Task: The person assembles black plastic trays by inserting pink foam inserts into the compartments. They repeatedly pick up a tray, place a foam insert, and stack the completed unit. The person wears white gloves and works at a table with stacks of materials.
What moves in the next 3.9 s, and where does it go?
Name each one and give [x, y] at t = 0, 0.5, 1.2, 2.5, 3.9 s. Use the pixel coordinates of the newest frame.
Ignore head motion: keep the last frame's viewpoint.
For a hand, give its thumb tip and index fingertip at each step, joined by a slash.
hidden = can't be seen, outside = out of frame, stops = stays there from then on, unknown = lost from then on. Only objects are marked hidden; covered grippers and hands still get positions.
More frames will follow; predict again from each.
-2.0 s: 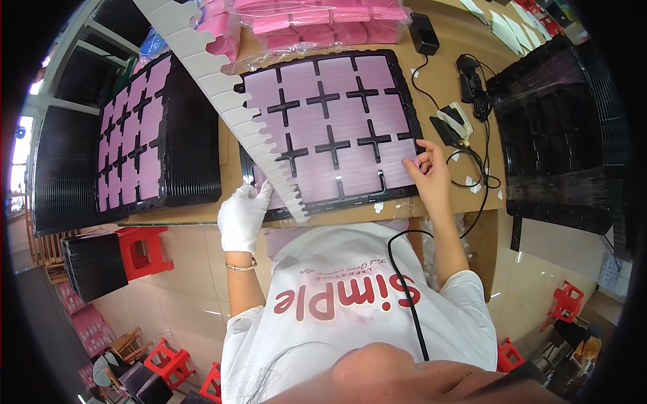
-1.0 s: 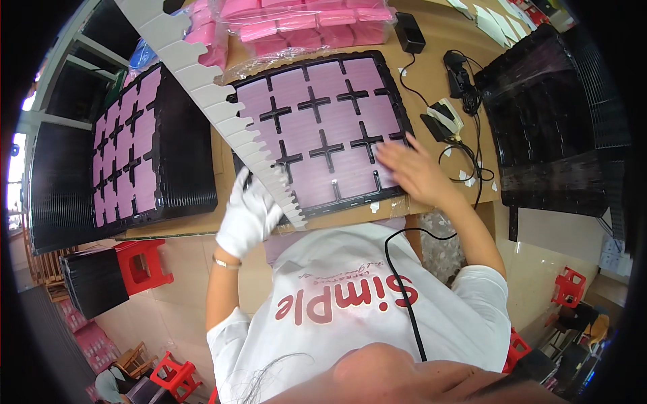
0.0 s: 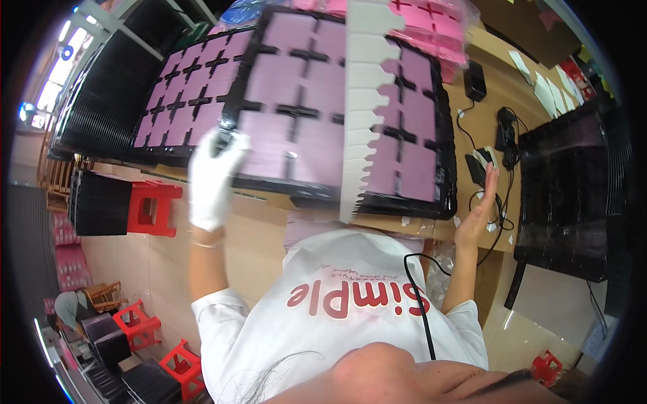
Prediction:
black plastic tray: [339, 113] [189, 92] stops
pink foam insert: [339, 109] [190, 91] stops
long white strip of adhesive tabs: [362, 106] [362, 106] [362, 106] [288, 96] [310, 105]
left hand: [242, 141]/[230, 130] [127, 128]/[127, 127] [231, 125]/[213, 113] [295, 157]/[292, 164] [289, 156]/[289, 155]
right hand: [479, 205]/[490, 167] [448, 189]/[455, 156] [413, 187]/[418, 155] [327, 92]/[331, 89] [339, 142]/[332, 139]

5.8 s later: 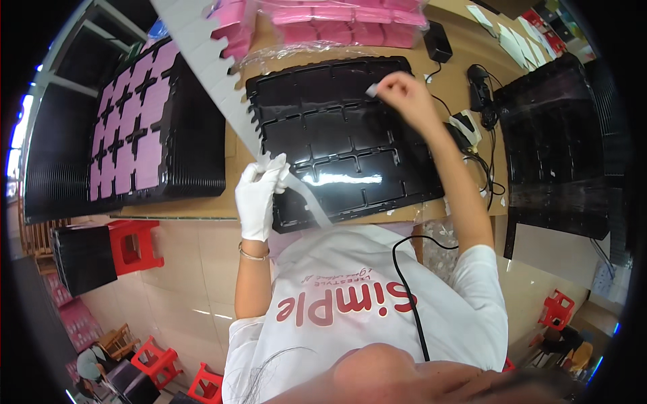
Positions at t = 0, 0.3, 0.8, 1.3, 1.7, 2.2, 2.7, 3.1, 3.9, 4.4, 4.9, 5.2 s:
long white strip of adhesive tabs: [231, 96] [222, 91] [191, 120] [209, 141] [230, 132] [343, 121] [276, 118] [214, 188] [166, 223] [143, 179] [156, 135] [346, 121]
small white adhesive tab: [372, 91] [391, 73] [396, 77] [312, 205] [400, 218] hidden hidden hidden hidden hidden hidden hidden
left hand: [281, 161]/[280, 166] [290, 161]/[287, 164] [287, 163]/[285, 161] [265, 195]/[260, 193] [275, 190]/[273, 186] [328, 176]/[324, 172] [324, 176]/[321, 172] [295, 195]/[292, 194] [294, 239]/[291, 237] [274, 239]/[271, 242] [247, 262]/[248, 256] [222, 190]/[236, 171]
right hand: [371, 102]/[376, 101] [392, 71]/[398, 71] [398, 73]/[396, 74] [313, 208]/[318, 198] [396, 239]/[394, 231] [345, 208]/[348, 196] [377, 201]/[381, 200] [425, 173]/[430, 170] [500, 228]/[503, 223] outside outside outside

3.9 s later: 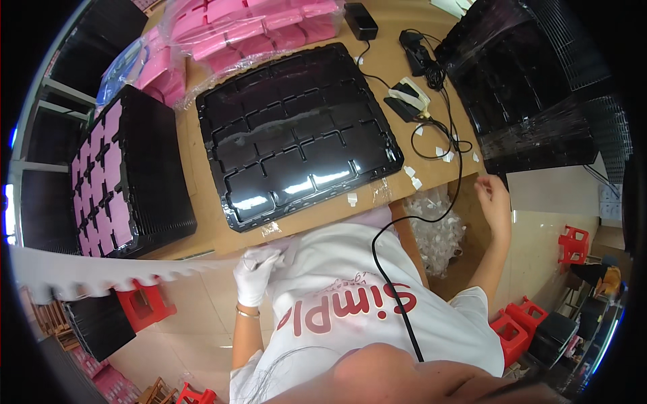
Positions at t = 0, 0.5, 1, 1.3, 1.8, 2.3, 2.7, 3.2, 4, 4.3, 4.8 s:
pink foam insert: hidden outside outside outside [243, 18] [241, 23] [262, 49] [287, 131] [292, 127] stops
long white strip of adhesive tabs: [142, 270] [121, 236] [119, 195] [233, 140] stops
left hand: [273, 254]/[270, 254] [260, 259]/[258, 263] [238, 288]/[238, 282] [189, 228]/[193, 207] [199, 105]/[211, 122] [157, 72]/[194, 61] [214, 107]/[216, 111] [233, 174]/[235, 185] [247, 194]/[235, 217] [204, 172]/[189, 179] [239, 131]/[224, 116]
right hand: [480, 184]/[482, 179] outside [271, 3]/outside outside [330, 10]/[338, 9] [312, 9]/[301, 14] [345, 44]/[342, 46] [369, 129]/[375, 131] [375, 138]/[389, 139] [382, 94]/[392, 93] [340, 84]/[337, 67]

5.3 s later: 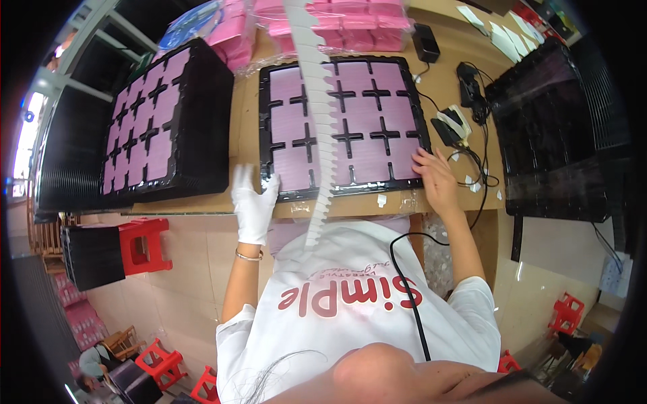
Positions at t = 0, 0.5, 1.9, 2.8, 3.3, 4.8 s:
black plastic tray: [344, 126] [320, 112] [145, 125] stops
pink foam insert: [344, 122] [320, 108] [143, 124] stops
long white strip of adhesive tabs: [322, 116] [322, 116] [322, 116] [263, 125] [218, 132] [221, 140]
left hand: [274, 176]/[255, 165] [249, 157]/[227, 143] [237, 169]/[221, 153] [277, 167]/[281, 163] [258, 157]/[262, 157] [256, 168]/[259, 166]
right hand: [422, 171]/[416, 161] [441, 168]/[449, 133] [387, 155]/[380, 134] [300, 162]/[296, 153] [291, 179]/[291, 174] [284, 196]/[287, 191]

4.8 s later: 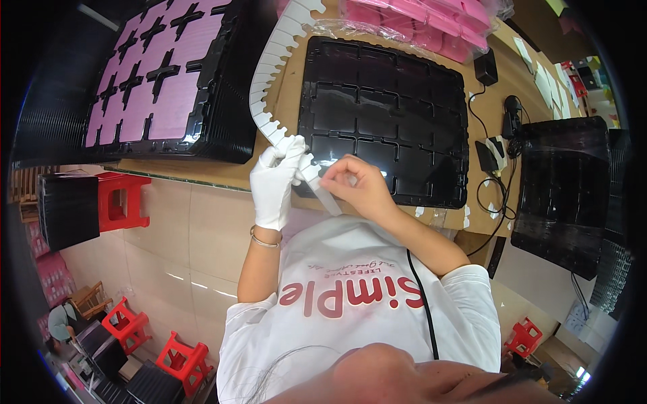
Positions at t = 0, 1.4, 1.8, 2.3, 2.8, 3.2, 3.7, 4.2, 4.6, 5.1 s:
long white strip of adhesive tabs: [259, 101] [286, 97] [319, 76] [333, 68] [365, 90] [401, 103] [414, 104] [418, 103] [442, 124] [396, 125]
small white adhesive tab: hidden hidden [440, 93] [439, 85] [424, 148] hidden hidden hidden hidden hidden
small white adhesive tab: hidden hidden hidden hidden hidden hidden [442, 177] [442, 181] [475, 256] hidden
left hand: [298, 145]/[299, 143] [316, 150]/[316, 147] [326, 148]/[323, 146] [328, 154]/[324, 148] [352, 152]/[348, 150] [367, 154]/[366, 155] [364, 160]/[358, 166] [362, 162]/[357, 166] [358, 180]/[351, 185] [327, 202]/[319, 204]
right hand: [324, 186]/[328, 180] [333, 180]/[334, 173] [439, 96]/[439, 95] [440, 82]/[444, 85] [428, 140]/[417, 136] [383, 181]/[387, 177] [446, 178]/[451, 177] [444, 187]/[448, 186] [477, 256]/[479, 253] [505, 262]/[514, 256]

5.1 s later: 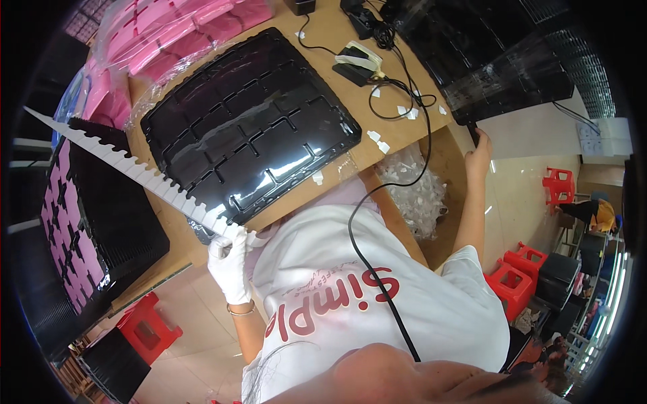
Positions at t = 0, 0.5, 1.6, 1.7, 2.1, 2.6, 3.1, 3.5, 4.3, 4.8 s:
pink foam insert: hidden [150, 4] [157, 6] [158, 5] [152, 0] [158, 4] [158, 5] outside [190, 30] [187, 109]
long white strip of adhesive tabs: [147, 180] [101, 209] [91, 171] [80, 185] [66, 135] stops
left hand: [242, 233]/[236, 240] [266, 248]/[262, 245] [258, 265]/[255, 257] [258, 267]/[255, 260] [168, 200]/[163, 187] [159, 181]/[162, 167] [164, 172]/[164, 165] [156, 125]/[161, 108] [113, 94]/[136, 81] [194, 189]/[193, 193]
right hand: [475, 144]/[480, 132] [340, 22]/[330, 6] outside outside outside [195, 3]/outside [195, 2]/outside outside [270, 14]/[269, 15] [322, 114]/[323, 113]

